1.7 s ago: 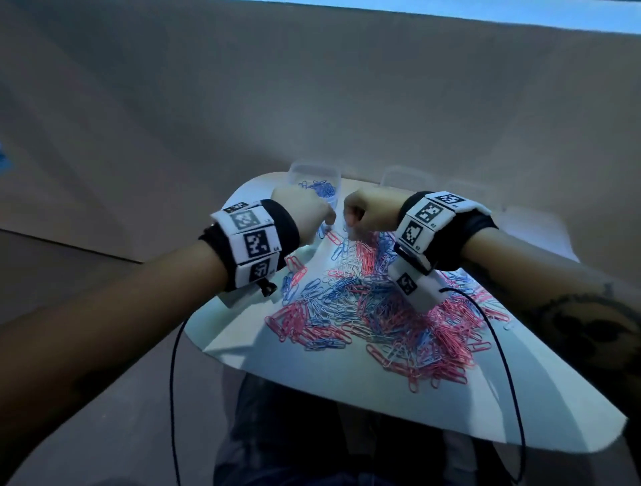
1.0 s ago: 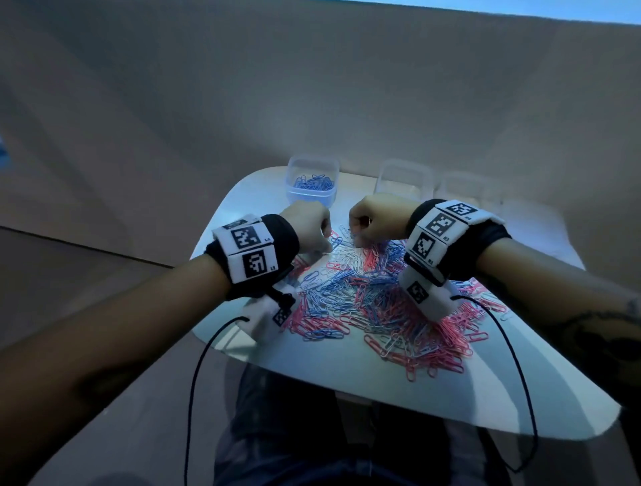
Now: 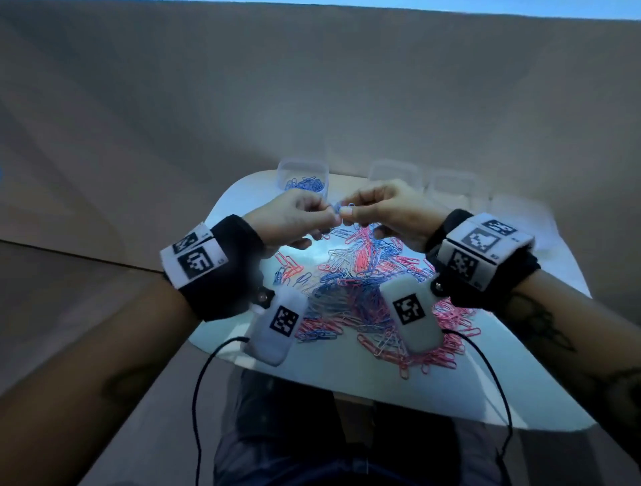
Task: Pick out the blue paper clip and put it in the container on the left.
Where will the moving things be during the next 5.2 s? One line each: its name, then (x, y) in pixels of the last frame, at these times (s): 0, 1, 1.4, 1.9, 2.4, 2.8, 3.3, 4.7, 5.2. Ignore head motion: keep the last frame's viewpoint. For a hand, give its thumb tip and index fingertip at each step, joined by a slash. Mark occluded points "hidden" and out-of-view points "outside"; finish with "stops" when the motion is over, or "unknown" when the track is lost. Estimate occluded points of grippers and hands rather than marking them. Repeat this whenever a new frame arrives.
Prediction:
bunch of blue paper clips: (335, 209) (293, 277) (296, 277) (313, 284) (362, 275) (334, 280) (347, 273) (352, 274) (326, 278)
left hand: (338, 219)/(332, 221) (293, 250)/(312, 236) (298, 252)/(312, 236) (312, 259)/(329, 241) (346, 246)/(381, 236) (325, 250)/(363, 234) (315, 240)/(378, 230) (341, 243)/(372, 234) (307, 247)/(338, 235)
right hand: (339, 213)/(338, 212) (403, 227)/(408, 218) (380, 272)/(373, 255) (397, 266)/(389, 265) (370, 257)/(371, 245) (409, 268)/(402, 258) (394, 232)/(390, 224) (363, 242)/(361, 237) (385, 253)/(395, 243)

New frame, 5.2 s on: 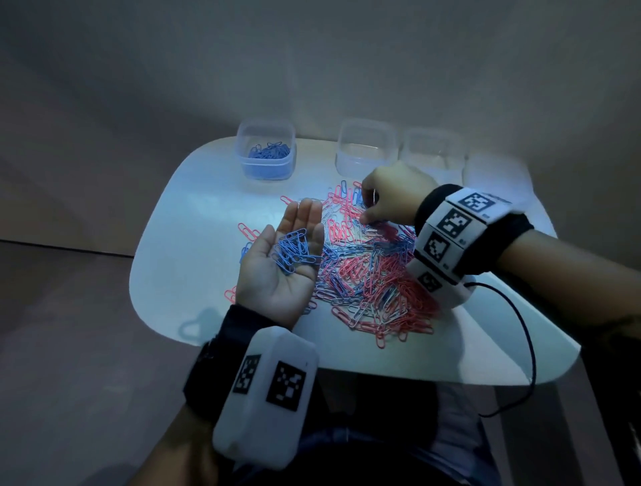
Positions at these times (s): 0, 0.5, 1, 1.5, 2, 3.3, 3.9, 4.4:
bunch of blue paper clips: (294, 251) (294, 250) (296, 252) (299, 250) (335, 235) (291, 238) (292, 243) (304, 235)
left hand: (273, 219)/(304, 203) (273, 219)/(307, 203) (277, 222)/(309, 205) (279, 220)/(310, 202) (317, 205)/(351, 191) (276, 208)/(303, 196) (272, 211)/(306, 195) (288, 203)/(323, 182)
right hand: (359, 221)/(369, 210) (367, 199)/(353, 190) (369, 211)/(372, 205) (369, 202)/(375, 207) (358, 205)/(361, 213) (354, 179)/(340, 176) (346, 202)/(356, 197) (295, 207)/(315, 192)

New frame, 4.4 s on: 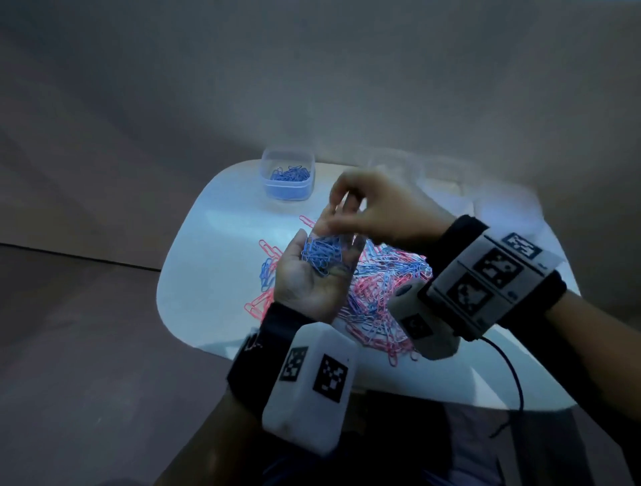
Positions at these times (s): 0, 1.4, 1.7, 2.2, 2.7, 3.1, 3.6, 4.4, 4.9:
bunch of blue paper clips: hidden hidden hidden hidden (253, 251) (270, 250) (259, 254) hidden hidden
left hand: (309, 223)/(343, 205) (276, 205)/(264, 184) (274, 289)/(248, 278) (267, 274)/(265, 277) (255, 258)/(259, 258) (266, 240)/(264, 234) (258, 245)/(255, 248) (366, 241)/(331, 253) (352, 265)/(340, 262)
right hand: (317, 228)/(335, 214) (340, 192)/(339, 190) (304, 288)/(309, 261) (341, 271)/(352, 249) (297, 251)/(292, 255) (290, 272)/(300, 263) (341, 225)/(350, 216) (432, 234)/(438, 243) (414, 235)/(425, 249)

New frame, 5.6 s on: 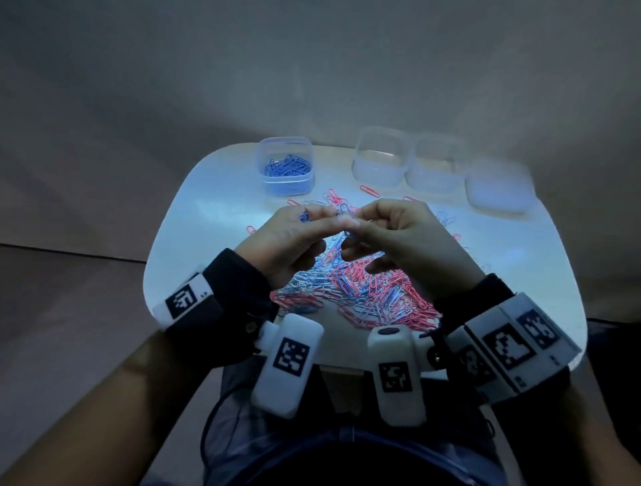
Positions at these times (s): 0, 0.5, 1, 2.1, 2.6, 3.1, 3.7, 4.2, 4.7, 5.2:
bunch of blue paper clips: (304, 215) (301, 242) (303, 251) (269, 266) (265, 268) (280, 266) (294, 264) (328, 252) (329, 251) (319, 249)
left hand: (348, 219)/(346, 225) (303, 197)/(345, 200) (328, 218)/(317, 218) (275, 231)/(276, 227) (270, 229)/(272, 226) (281, 229)/(298, 223) (286, 229)/(323, 213) (311, 220)/(345, 203) (316, 216)/(343, 199) (304, 218)/(327, 199)
right hand: (345, 217)/(345, 227) (351, 203)/(354, 212) (408, 241)/(395, 226) (355, 245)/(331, 234) (347, 252)/(337, 240) (349, 252)/(352, 245) (371, 240)/(373, 238) (344, 240)/(337, 239) (356, 205)/(345, 194) (361, 208)/(351, 210)

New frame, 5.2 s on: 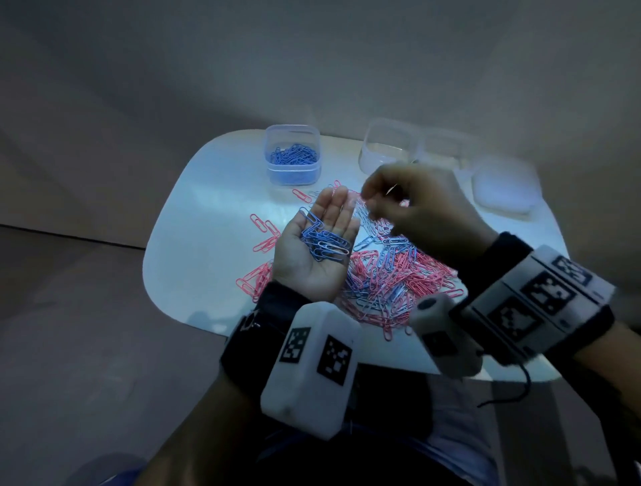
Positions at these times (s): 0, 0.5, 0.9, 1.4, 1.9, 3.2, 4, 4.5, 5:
bunch of blue paper clips: (324, 240) (319, 244) (282, 239) (255, 138) hidden hidden hidden hidden hidden
left hand: (310, 208)/(335, 189) (310, 207)/(330, 195) (264, 209)/(286, 194) (249, 121)/(273, 106) (292, 101)/(299, 118) (298, 284)/(293, 278) (306, 240)/(298, 237) (348, 257)/(342, 237) (324, 199)/(326, 199)
right hand: (370, 200)/(359, 201) (326, 259)/(343, 257) (395, 217)/(404, 215) (323, 168)/(316, 169) (326, 164)/(319, 170) (330, 242)/(335, 233) (353, 229)/(354, 233) (335, 204)/(309, 229) (360, 202)/(313, 211)

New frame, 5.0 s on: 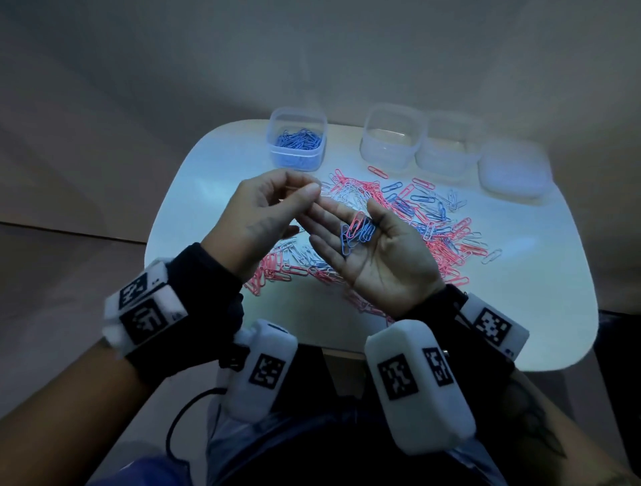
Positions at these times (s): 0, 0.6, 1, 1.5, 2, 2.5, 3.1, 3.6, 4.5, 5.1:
bunch of blue paper clips: (359, 233) (365, 241) (427, 230) (439, 236) (412, 254) (388, 259) (471, 248) (455, 257) (394, 274) (503, 273)
left hand: (322, 187)/(324, 188) (343, 193)/(338, 191) (308, 257)/(326, 240) (332, 263)/(331, 255) (339, 238)/(336, 235) (343, 233)/(346, 229) (354, 256)/(352, 249) (344, 266)/(351, 259) (400, 263)/(397, 251) (394, 256)/(380, 246)
right hand: (359, 189)/(310, 199) (382, 198)/(323, 206) (442, 196)/(397, 191) (453, 198)/(412, 194) (421, 210)/(381, 220) (411, 217)/(364, 227) (475, 221)/(437, 216) (490, 229)/(445, 220) (420, 233)/(375, 234) (535, 243)/(519, 249)

